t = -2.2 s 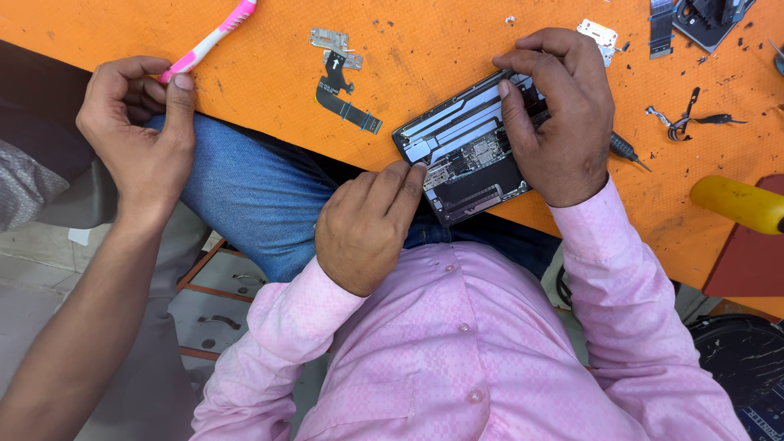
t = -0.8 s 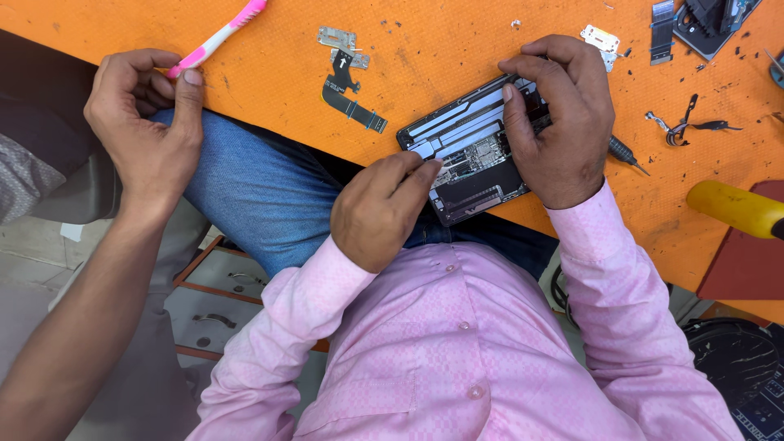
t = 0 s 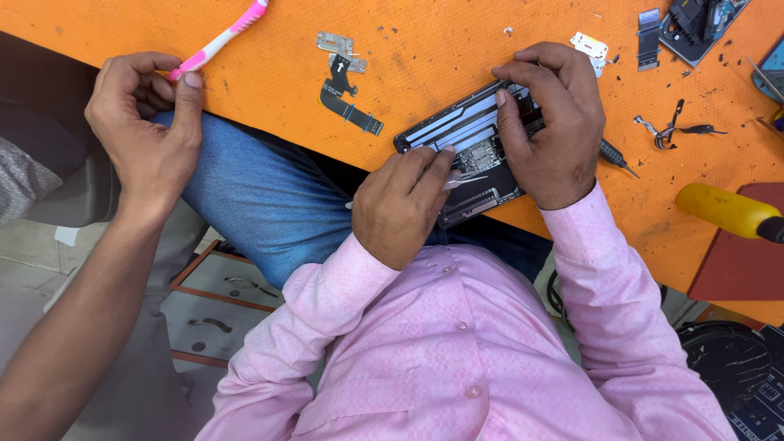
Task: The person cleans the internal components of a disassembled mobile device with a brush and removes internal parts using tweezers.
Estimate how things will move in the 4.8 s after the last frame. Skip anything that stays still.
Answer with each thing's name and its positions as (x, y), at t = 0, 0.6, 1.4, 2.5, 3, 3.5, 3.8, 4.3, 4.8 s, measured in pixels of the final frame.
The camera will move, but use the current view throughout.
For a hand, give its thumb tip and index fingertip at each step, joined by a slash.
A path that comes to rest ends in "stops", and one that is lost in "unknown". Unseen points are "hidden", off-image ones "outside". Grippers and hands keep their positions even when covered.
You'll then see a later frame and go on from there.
metal tweezers: (451, 184) (474, 163) (457, 176) (448, 218) (448, 203) (451, 194) (450, 209) (449, 226) (445, 206)
left hand: (447, 187)/(451, 147) (451, 169)/(457, 152) (441, 179)/(450, 151) (453, 183)/(451, 167) (451, 197)/(456, 164) (447, 190)/(459, 163) (441, 192)/(452, 168) (441, 192)/(451, 173) (450, 197)/(454, 170)

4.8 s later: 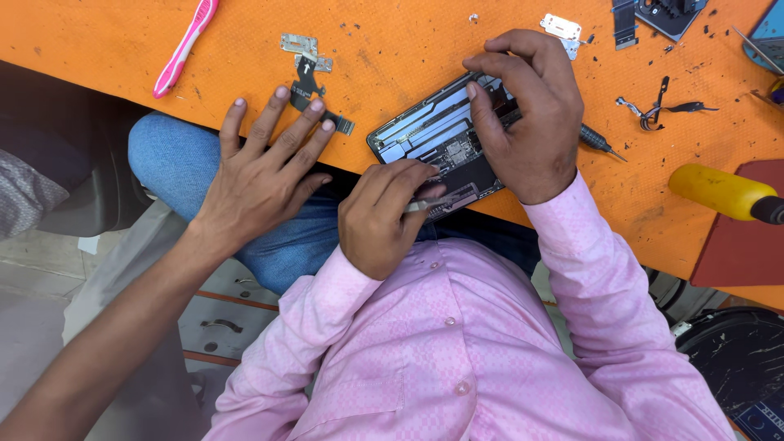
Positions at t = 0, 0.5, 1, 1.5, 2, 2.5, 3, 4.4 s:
disassembled foldable phone: (451, 145) (451, 147) (471, 124) (475, 150) (485, 151) stops
metal tweezers: (423, 205) (373, 152) (382, 260) (366, 227) (418, 208) (399, 187) (405, 177) (423, 204)
left hand: (428, 195)/(428, 168) (393, 152)/(384, 124) (411, 197)/(397, 190) (465, 251)/(464, 238) (438, 200)/(423, 175) (417, 184)/(414, 171) (427, 176)/(418, 169) (427, 192)/(427, 174)
right hand: (481, 90)/(477, 70) (477, 97)/(476, 75) (549, 132)/(586, 86) (485, 207)/(494, 171) (486, 210)/(496, 171) (484, 210)/(495, 170) (486, 206)/(498, 166) (470, 196)/(481, 172)

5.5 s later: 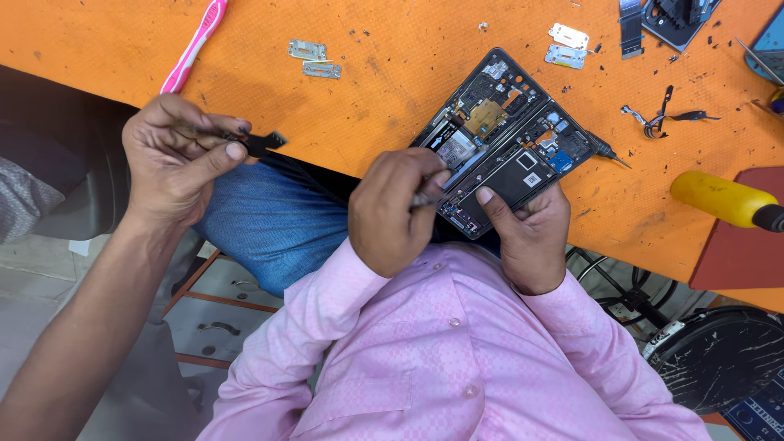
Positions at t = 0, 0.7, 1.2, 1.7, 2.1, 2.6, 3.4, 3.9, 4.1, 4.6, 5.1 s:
disassembled foldable phone: (502, 145) (499, 146) (495, 148) (493, 150) (501, 145) (499, 145) (499, 143) (585, 176) (567, 167) (542, 151) (547, 158)
metal tweezers: (423, 198) (426, 202) (436, 207) (439, 230) (428, 210) (414, 208) (291, 196) (380, 188) (381, 169) (373, 156) (368, 155)
left hand: (441, 173)/(433, 166) (446, 188)/(440, 170) (438, 192)/(442, 171) (436, 204)/(444, 177) (441, 197)/(440, 175) (444, 187)/(436, 176) (277, 237)/(300, 163) (382, 194)/(354, 165) (383, 197)/(362, 176) (360, 199)/(366, 176) (348, 203)/(363, 183)
right hand: (483, 192)/(491, 170) (481, 194)/(488, 173) (480, 192)/(488, 175) (479, 194)/(488, 173) (481, 193)/(491, 175) (478, 196)/(484, 180) (490, 195)/(501, 165) (566, 223)/(558, 181) (538, 213)/(546, 175) (529, 203)/(538, 164) (523, 206)/(533, 184)

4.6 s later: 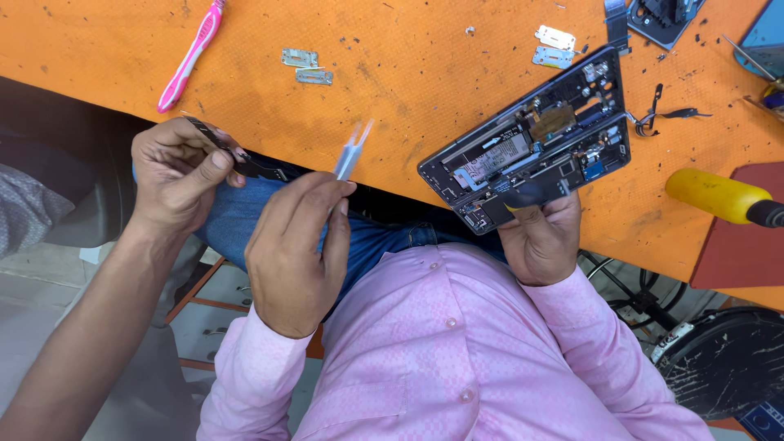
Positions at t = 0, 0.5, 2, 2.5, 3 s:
disassembled foldable phone: (529, 142) (534, 149) (475, 289) (474, 281) (521, 276)
metal tweezers: (349, 159) (344, 159) (349, 266) (398, 304) (431, 312)
left hand: (340, 204)/(342, 181) (328, 210)/(340, 188) (393, 219)/(391, 207) (451, 256)/(448, 230) (464, 253)/(460, 229)
right hand: (518, 197)/(526, 155) (513, 200)/(523, 177) (510, 286)/(506, 280) (513, 288)/(506, 280) (500, 281)/(520, 247)

